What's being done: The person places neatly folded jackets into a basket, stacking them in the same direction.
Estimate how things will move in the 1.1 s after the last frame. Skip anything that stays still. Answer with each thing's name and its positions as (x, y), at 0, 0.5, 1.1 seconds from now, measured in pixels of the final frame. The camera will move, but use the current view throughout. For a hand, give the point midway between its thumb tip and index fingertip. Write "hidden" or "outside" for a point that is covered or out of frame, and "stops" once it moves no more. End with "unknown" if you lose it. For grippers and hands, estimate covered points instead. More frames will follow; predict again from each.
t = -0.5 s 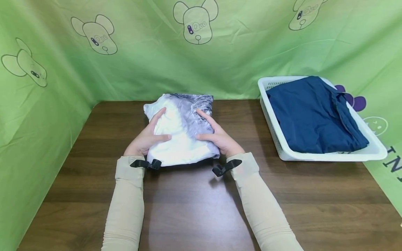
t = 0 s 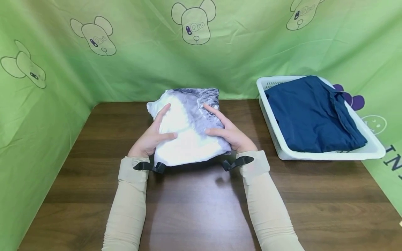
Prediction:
folded white and gray patterned jacket: (189, 126) (199, 124) hidden
right hand: (216, 118) (226, 115) unknown

